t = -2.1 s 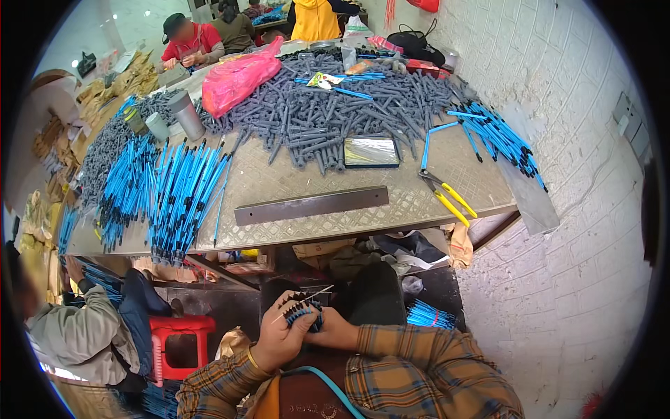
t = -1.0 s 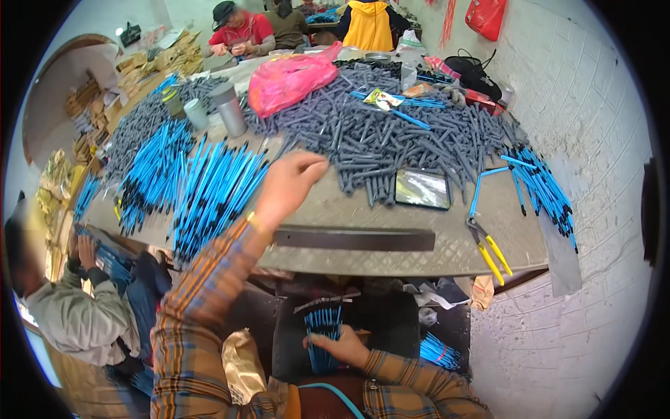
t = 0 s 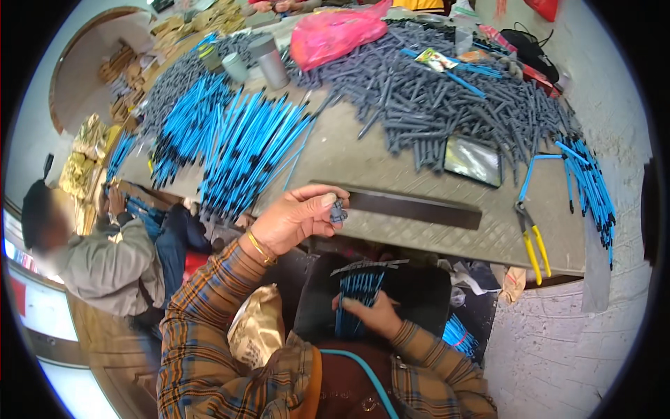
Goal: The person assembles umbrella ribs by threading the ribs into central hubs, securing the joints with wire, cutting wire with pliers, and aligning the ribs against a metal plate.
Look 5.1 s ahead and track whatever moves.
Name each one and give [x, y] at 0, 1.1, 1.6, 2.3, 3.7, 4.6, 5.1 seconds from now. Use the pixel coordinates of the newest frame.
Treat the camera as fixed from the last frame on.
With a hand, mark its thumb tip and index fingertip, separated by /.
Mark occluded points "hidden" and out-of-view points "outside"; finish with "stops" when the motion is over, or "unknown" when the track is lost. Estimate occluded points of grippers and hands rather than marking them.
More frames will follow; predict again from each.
bundle of blue umbrella ribs: [358, 301] [338, 300] [338, 301] [333, 300] [331, 303] [336, 306] [338, 311]
gray plastic umbrella hub: [337, 213] [302, 252] [305, 254] [306, 255] [311, 255] [311, 263] [317, 265]
left hand: [330, 198]/[345, 191] [304, 272]/[314, 248] [306, 269]/[309, 250] [310, 272]/[311, 248] [314, 270]/[320, 248] [316, 282]/[329, 261] [319, 281]/[332, 265]
right hand: [344, 302]/[340, 299] [323, 298]/[325, 297] [326, 292]/[327, 295] [325, 291]/[323, 297] [328, 292]/[343, 277] [331, 296]/[335, 289] [337, 299]/[333, 293]

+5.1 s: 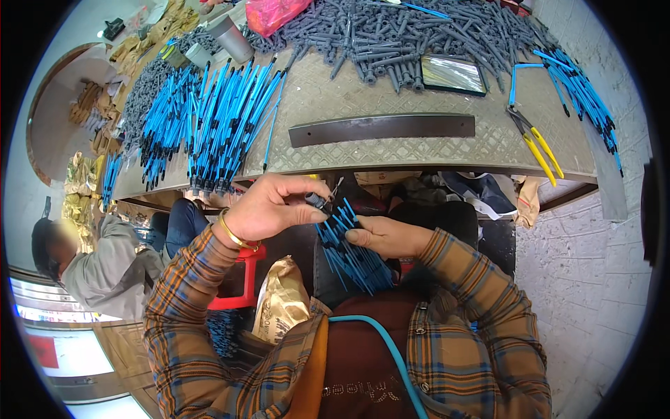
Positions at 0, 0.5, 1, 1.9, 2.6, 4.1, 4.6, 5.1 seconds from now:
gray plastic umbrella hub: [315, 200] [315, 198] [315, 200] [314, 193] [314, 211] [349, 204] [357, 200] [350, 207]
yellow-handled pliers: [533, 139] [533, 139] [533, 139] [533, 139] [533, 139] [533, 139] [531, 134] [413, 182]
left hand: [322, 216]/[331, 198] [325, 213]/[332, 196] [323, 215]/[332, 191] [332, 203]/[335, 193] [339, 210]/[333, 208] [370, 217]/[358, 204] [376, 208]/[366, 202] [369, 216]/[361, 207]
right hand: [346, 236]/[343, 235] [340, 240]/[346, 240] [349, 228]/[354, 233] [351, 228]/[354, 222] [346, 241]/[349, 232] [372, 212]/[370, 200] [533, 150]/[542, 147] [444, 193]/[424, 177]

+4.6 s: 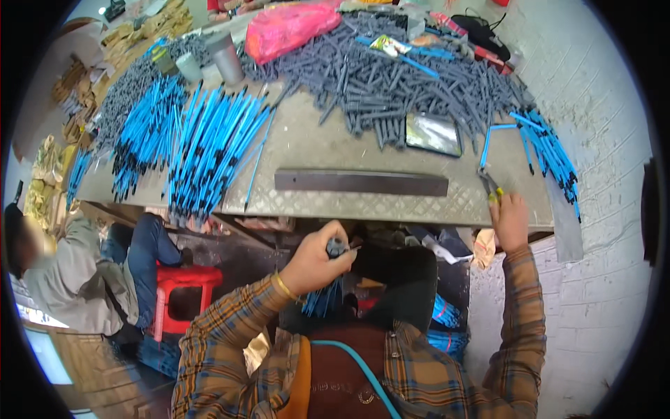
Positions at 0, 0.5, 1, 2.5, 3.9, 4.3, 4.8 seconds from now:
bundle of blue umbrella ribs: [323, 293] [325, 299] [326, 294] [321, 304] [324, 303] [318, 308] [324, 313]
gray plastic umbrella hub: [335, 247] [328, 254] [327, 250] [317, 272] [334, 271] [343, 268] [337, 278]
yellow-handled pliers: [494, 192] [391, 238] [385, 229] [373, 296] [375, 305] [392, 286] [384, 303]
left hand: [351, 256]/[343, 250] [344, 262]/[338, 254] [343, 263]/[337, 253] [337, 307]/[338, 273] [349, 301]/[356, 274] [359, 295]/[365, 268] [356, 310]/[365, 278]
right hand: [494, 204]/[503, 202] [414, 247]/[399, 233] [400, 242]/[389, 226] [398, 323]/[375, 299] [387, 321]/[370, 329] [407, 306]/[396, 276] [402, 318]/[396, 323]

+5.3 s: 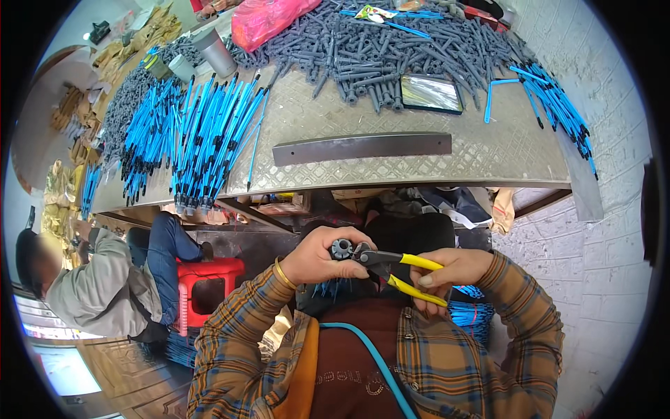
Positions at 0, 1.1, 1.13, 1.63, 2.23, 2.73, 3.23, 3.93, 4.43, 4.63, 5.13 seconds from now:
bundle of blue umbrella ribs: [333, 285] [327, 275] [326, 275] [326, 272] [330, 275] [333, 284] [332, 280] [335, 286] [335, 285] [327, 282] [322, 283]
gray plastic umbrella hub: [341, 249] [309, 233] [308, 234] [296, 240] [293, 249] [296, 256] [298, 263] [305, 263] [303, 258] [297, 255] [292, 249]
yellow-handled pliers: [398, 269] [371, 242] [372, 242] [376, 258] [321, 221] [310, 235] [351, 246] [372, 273] [365, 269] [362, 265] [347, 269]
left hand: [365, 280]/[370, 250] [338, 256]/[339, 221] [336, 258]/[338, 221] [325, 265]/[334, 221] [320, 274]/[316, 238] [323, 281]/[328, 244] [327, 288]/[327, 256] [332, 283]/[328, 248] [329, 278]/[323, 248] [325, 274]/[316, 250] [323, 268]/[313, 246]
right hand: [419, 283]/[417, 287] [389, 268]/[396, 255] [390, 268]/[396, 257] [392, 271]/[387, 277] [330, 256]/[327, 244] [326, 264]/[318, 248] [367, 274]/[360, 263] [393, 296]/[396, 287] [387, 295]/[389, 284] [381, 287]/[380, 278] [349, 283]/[347, 290]

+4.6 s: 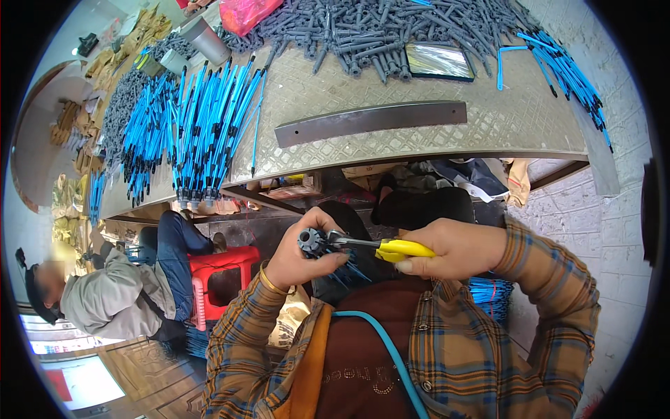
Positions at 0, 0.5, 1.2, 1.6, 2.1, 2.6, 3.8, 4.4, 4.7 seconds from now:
bundle of blue umbrella ribs: [343, 267] [338, 269] [333, 271] [331, 273] [332, 275] [339, 275] [346, 260] [344, 263] [343, 257]
gray plastic umbrella hub: [310, 241] [303, 234] [315, 230] [320, 229] [325, 233] [302, 241] [324, 218] [336, 222] [330, 212]
yellow-handled pliers: [380, 247] [362, 250] [374, 237] [374, 236] [380, 241] [371, 257] [392, 225] [395, 246] [394, 223]
left hand: [340, 259]/[330, 234] [338, 253]/[326, 230] [343, 253]/[336, 231] [347, 252]/[346, 226] [349, 254]/[347, 232] [335, 263]/[333, 239] [354, 247]/[353, 219] [356, 252]/[358, 221] [355, 243]/[358, 211]
right hand: [402, 272]/[400, 261] [367, 267]/[365, 274] [404, 259]/[393, 240] [410, 259]/[391, 235] [414, 262]/[408, 244] [380, 273]/[373, 275] [418, 281]/[394, 275] [422, 274]/[395, 264] [427, 277]/[406, 256]

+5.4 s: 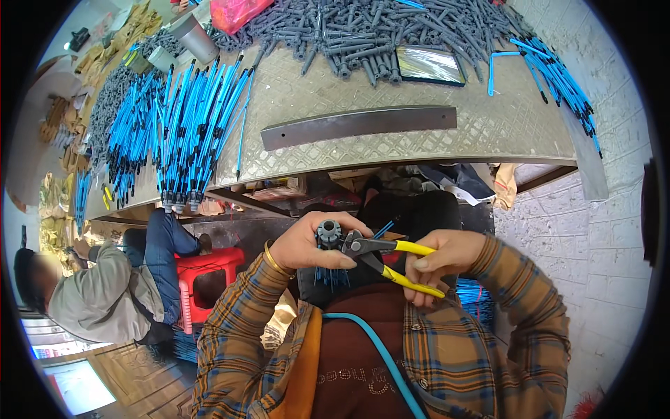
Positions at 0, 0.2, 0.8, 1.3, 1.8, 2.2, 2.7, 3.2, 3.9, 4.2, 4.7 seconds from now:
bundle of blue umbrella ribs: [333, 273] [330, 273] [328, 269] [332, 265] [327, 266] [336, 268] [297, 266] [354, 252] [337, 271] [344, 305] [326, 279]
gray plastic umbrella hub: [329, 231] [324, 232] [318, 230] [312, 220] [299, 223] [316, 230] [254, 221] hidden hidden hidden hidden
yellow-handled pliers: [390, 259] [385, 253] [380, 251] [373, 239] [371, 244] [395, 237] [511, 142] [503, 128] stops
left hand: [350, 267]/[365, 233] [346, 265]/[362, 237] [342, 260]/[352, 238] [347, 245]/[342, 221] [332, 251]/[334, 224] [343, 253]/[344, 235] [287, 234]/[286, 218] [241, 197]/[255, 194] [291, 222]/[300, 223] [318, 281]/[328, 281] [313, 265]/[321, 271]
right hand: [412, 263]/[411, 278] [411, 261]/[406, 273] [397, 270]/[393, 272] [387, 262]/[402, 250] [383, 266]/[394, 260] [403, 261]/[412, 245] [506, 163]/[517, 153] [361, 248]/[355, 193] [339, 289]/[326, 266] [361, 310]/[350, 289] [369, 270]/[335, 235]

